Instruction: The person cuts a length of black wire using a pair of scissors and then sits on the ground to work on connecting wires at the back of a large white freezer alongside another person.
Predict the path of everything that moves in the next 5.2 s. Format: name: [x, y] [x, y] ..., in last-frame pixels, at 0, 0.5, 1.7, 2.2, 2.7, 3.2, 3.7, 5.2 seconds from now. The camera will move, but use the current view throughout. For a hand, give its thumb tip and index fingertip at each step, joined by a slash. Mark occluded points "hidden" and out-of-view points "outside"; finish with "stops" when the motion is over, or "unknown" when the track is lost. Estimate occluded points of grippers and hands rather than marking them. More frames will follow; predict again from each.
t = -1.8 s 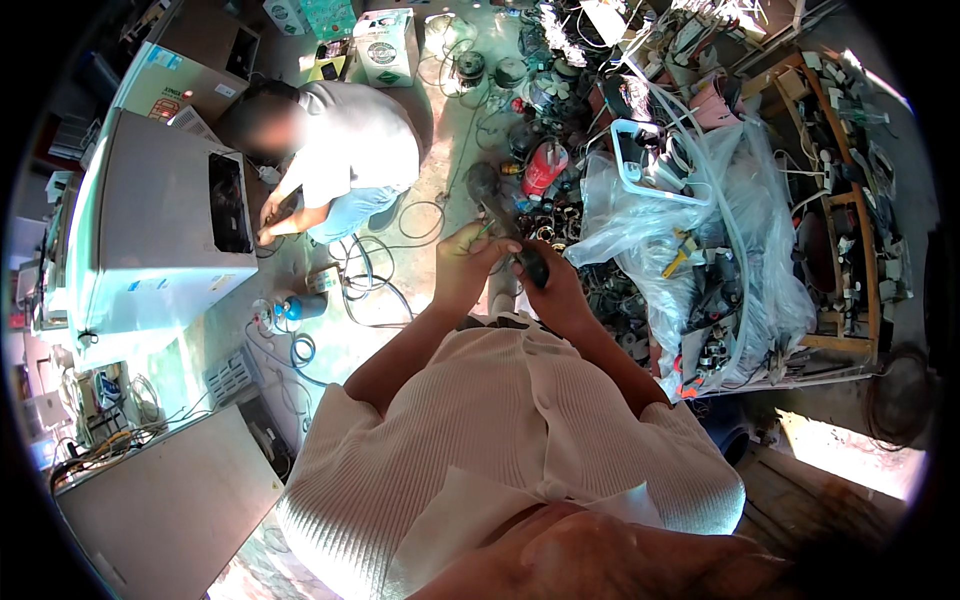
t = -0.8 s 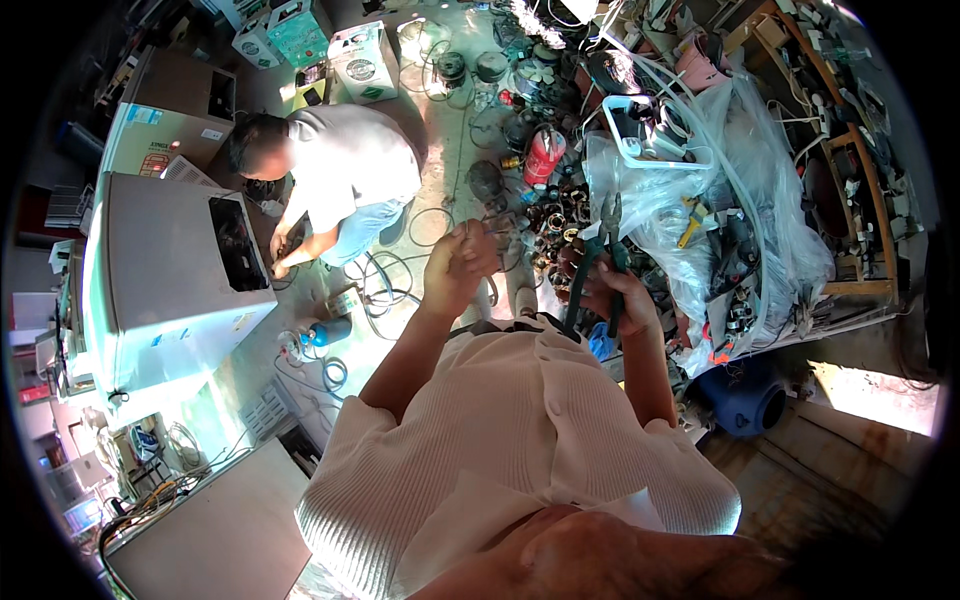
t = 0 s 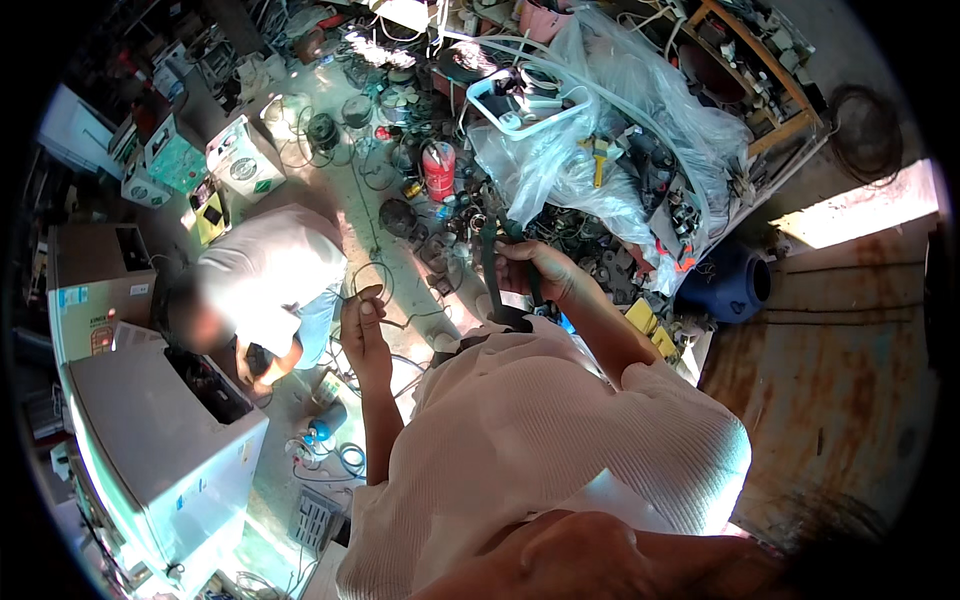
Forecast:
green-handled pliers: [502, 258] [584, 238] hidden hidden hidden hidden hidden hidden
grey power cord: [402, 322] [373, 317] [460, 352] [442, 378] [398, 427] [398, 432] [426, 574] [392, 433]
left hand: [367, 303]/[380, 291] [378, 270]/[388, 263] [483, 314]/[473, 301] [404, 418]/[361, 470] [344, 544]/[326, 557] [368, 573]/[357, 561] outside [379, 435]/[382, 434]
right hand: [502, 241]/[486, 242] [570, 233]/[566, 247] [490, 291]/[462, 268] [474, 318]/[469, 312] [440, 358]/[438, 351] [428, 405]/[428, 395] [407, 448]/[399, 452] [302, 369]/[297, 366]

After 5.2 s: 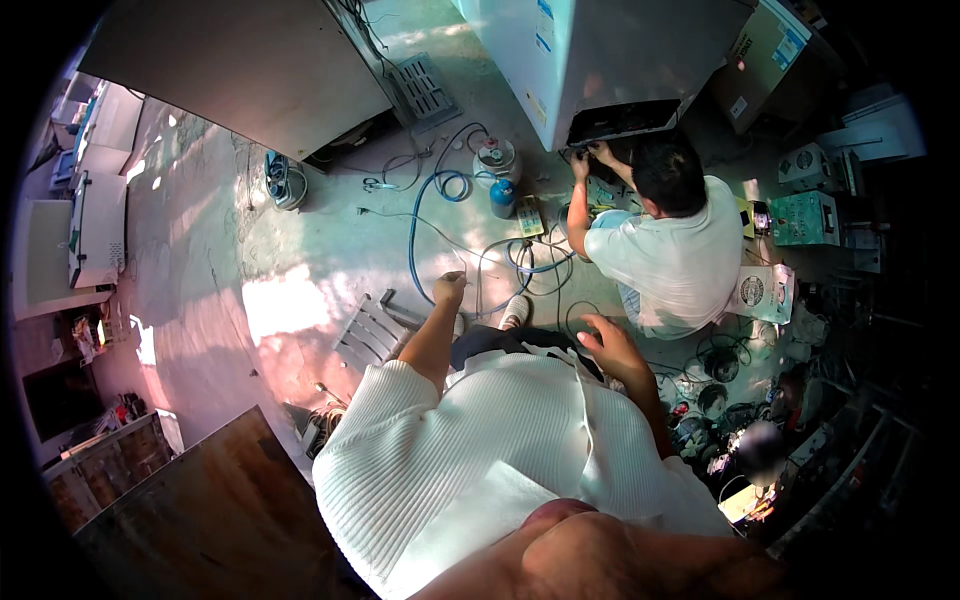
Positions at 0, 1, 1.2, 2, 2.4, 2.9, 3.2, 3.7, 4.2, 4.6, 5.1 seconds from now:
grey power cord: [450, 244] [459, 245] [445, 241] [396, 219] [396, 219] [396, 219] [396, 219] [396, 219] hidden hidden hidden
black-handled scissors: [377, 184] [377, 184] [377, 184] [377, 184] [377, 184] [376, 186] [377, 190] [296, 274] [179, 306] [132, 339] [163, 295]
left hand: [463, 276]/[461, 275] [477, 270]/[470, 260] [389, 307]/[389, 305] [317, 256]/[319, 258] [354, 247]/[357, 250] [339, 216]/[338, 218] [356, 223]/[357, 227] [300, 286]/[307, 272] [170, 303]/[181, 292] [157, 368]/[161, 376] [209, 398]/[220, 404]
right hand: [583, 335]/[587, 318] [545, 324]/[549, 301] [502, 293]/[504, 270] [316, 183]/[318, 181] [375, 171]/[379, 169] [375, 190]/[372, 179] [374, 194]/[377, 187] [290, 272]/[299, 269] [184, 296]/[185, 289] [135, 342]/[136, 335] [165, 301]/[166, 297]

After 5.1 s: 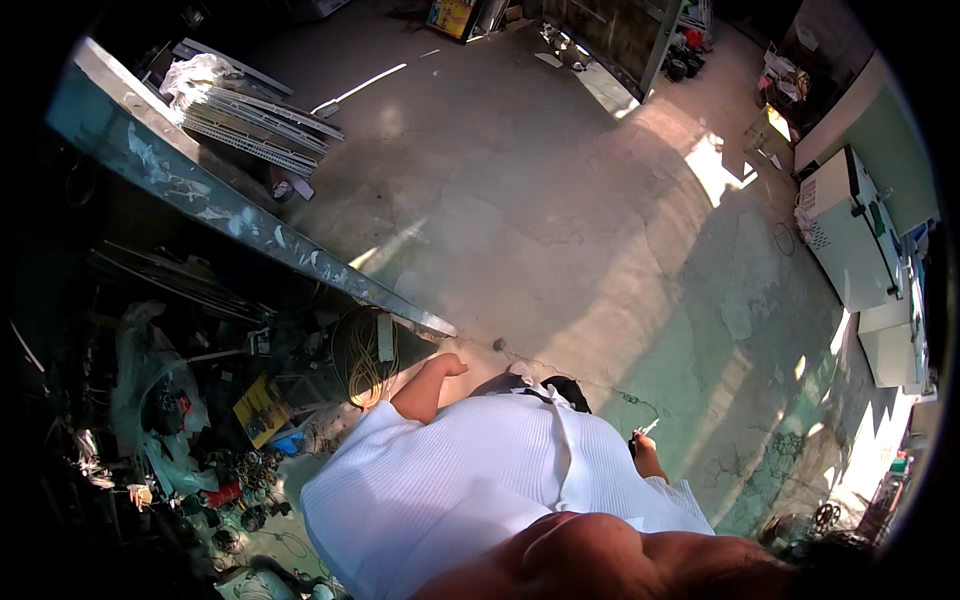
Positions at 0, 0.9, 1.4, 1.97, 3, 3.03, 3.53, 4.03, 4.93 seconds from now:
black-handled scissors: [642, 433] [446, 38] [367, 23] [309, 19] [330, 15] [320, 14] hidden hidden hidden
left hand: [470, 371]/[457, 364] [394, 206]/[398, 215] [369, 76]/[370, 82] [322, 86]/[327, 90] [281, 61]/[284, 65] [280, 60]/[282, 64] [265, 61]/[266, 64] [253, 61]/[253, 63] [221, 60]/[221, 62]
right hand: [636, 427]/[633, 437] [445, 45]/[449, 48] [499, 84]/[502, 88] [315, 22]/[318, 22] [326, 18]/[328, 18] [318, 18]/[320, 18] [281, 22]/[286, 20] [284, 20]/[288, 20] [259, 35]/[261, 33]

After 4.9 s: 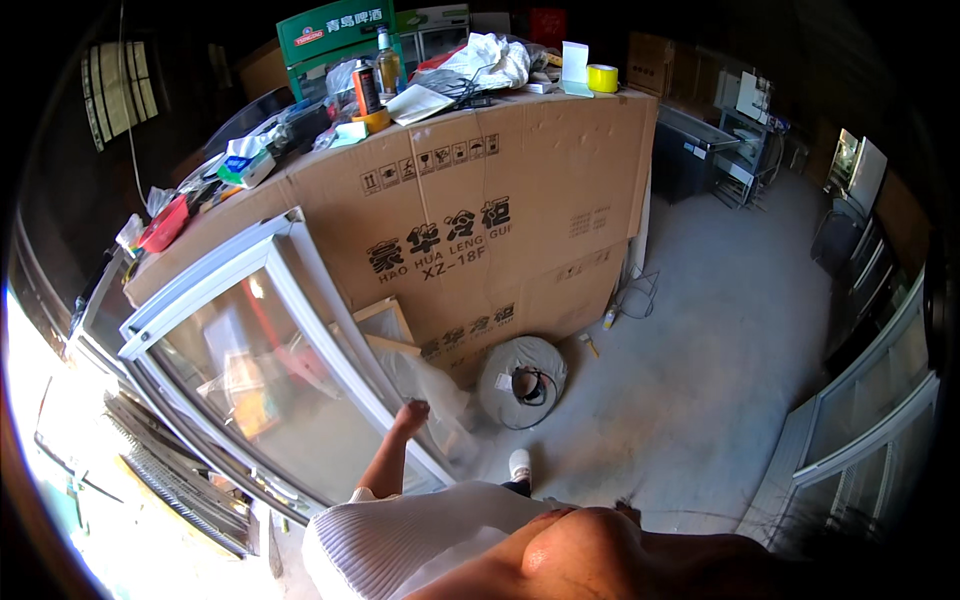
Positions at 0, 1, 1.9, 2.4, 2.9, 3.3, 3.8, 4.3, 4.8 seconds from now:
black-handled scissors: hidden [688, 245] [659, 199] [658, 208] [592, 122] [460, 61] [479, 85] [490, 98] [508, 90]
coil of black wire: [470, 94] [470, 94] [495, 100] [472, 94] [463, 79] [425, 84] [453, 88] [456, 93] [470, 95]
left hand: [446, 409]/[446, 407] [508, 140]/[505, 132] [517, 80]/[508, 73] [506, 51]/[499, 48] [466, 35]/[461, 34] [435, 40]/[424, 44] [420, 129]/[413, 132] [421, 84]/[410, 88] [436, 118]/[434, 123]
right hand: [628, 502]/[625, 511] [677, 254]/[684, 259] [657, 214]/[664, 207] [656, 222]/[664, 216] [583, 133]/[584, 127] [466, 87]/[475, 73] [499, 102]/[492, 86] [501, 106]/[498, 91] [518, 93]/[512, 85]

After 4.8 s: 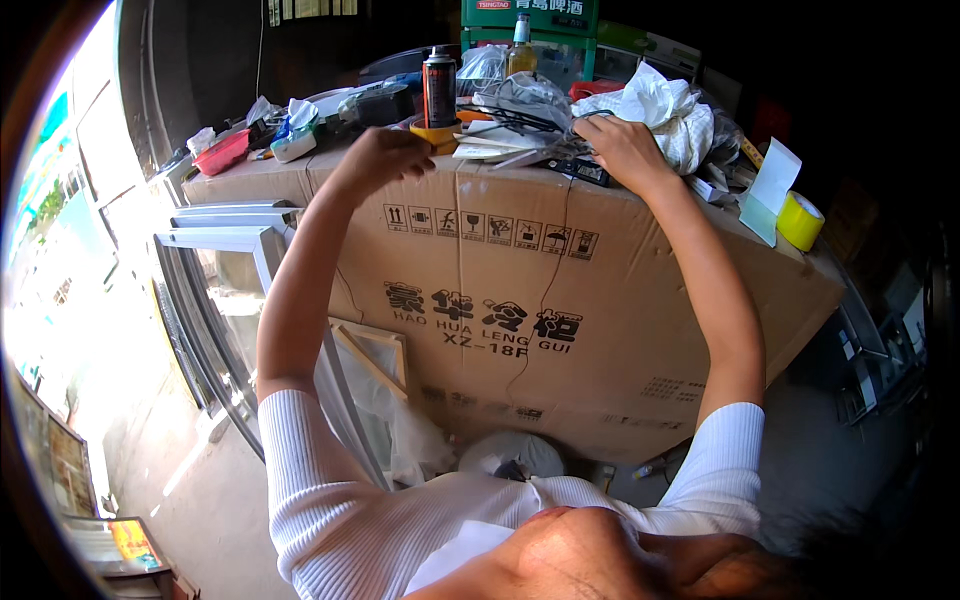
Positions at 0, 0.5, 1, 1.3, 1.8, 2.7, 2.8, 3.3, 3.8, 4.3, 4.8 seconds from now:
black-handled scissors: [578, 135] [554, 289] [523, 305] [528, 300] [506, 299] [527, 297] [536, 290] [547, 285] [537, 280] [526, 272] [520, 269]
coil of black wire: [525, 122] [506, 137] [507, 145] stops
left hand: [426, 143]/[431, 148] [452, 238]/[460, 240] [452, 260]/[460, 266] [447, 265]/[455, 268] [455, 271]/[460, 275] [450, 262]/[455, 268] [436, 230]/[440, 230] [462, 203]/[463, 211] [467, 223]/[470, 231] [468, 231]/[469, 242] [467, 234]/[474, 243]
right hand: [595, 148]/[587, 130] [543, 334]/[544, 316] [545, 311]/[532, 334] [548, 312]/[538, 331] [518, 310]/[521, 327] [529, 313]/[536, 320] [541, 312]/[546, 317] [557, 315]/[566, 319] [548, 309]/[556, 313] [533, 296]/[544, 304] [527, 283]/[539, 302]

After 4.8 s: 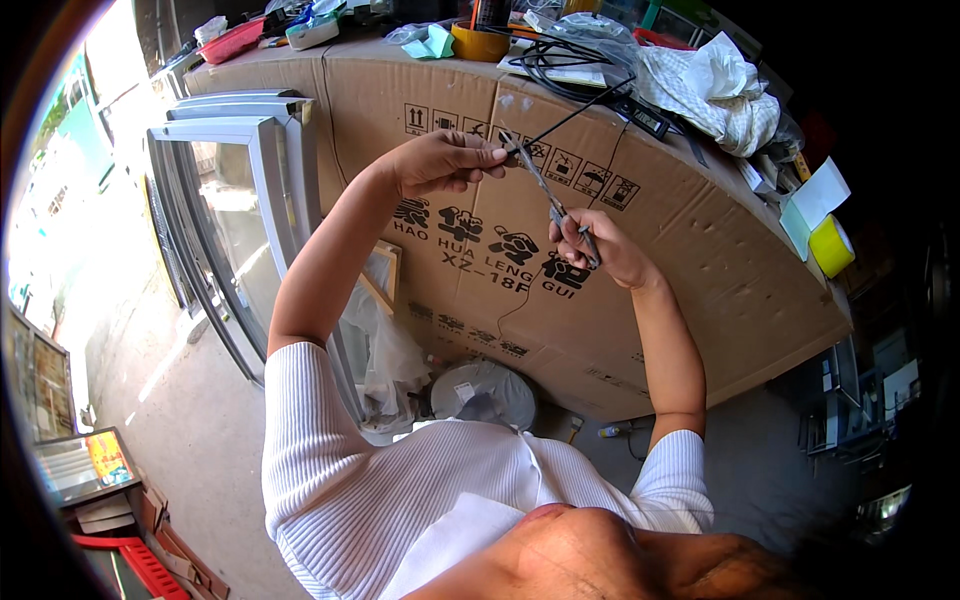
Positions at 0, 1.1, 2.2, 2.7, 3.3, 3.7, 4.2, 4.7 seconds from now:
black-handled scissors: [555, 206] [573, 222] [586, 199] [581, 187] [575, 175] [572, 177] [595, 245] [569, 420]
short black wire piece: hidden hidden hidden hidden hidden [533, 125] [504, 255] [538, 448]
left hand: [501, 152]/[506, 164] [505, 69]/[498, 62] [524, 99]/[519, 106] [529, 119]/[523, 127] [526, 125]/[525, 134] [524, 129]/[523, 139] [499, 262]/[505, 256] [534, 450]/[537, 463]
right hand: [560, 222]/[567, 246] [577, 247]/[577, 257] [592, 218]/[581, 235] [590, 201]/[577, 226] [589, 186]/[572, 215] [583, 196]/[571, 217] [566, 288]/[573, 271] [543, 450]/[553, 440]

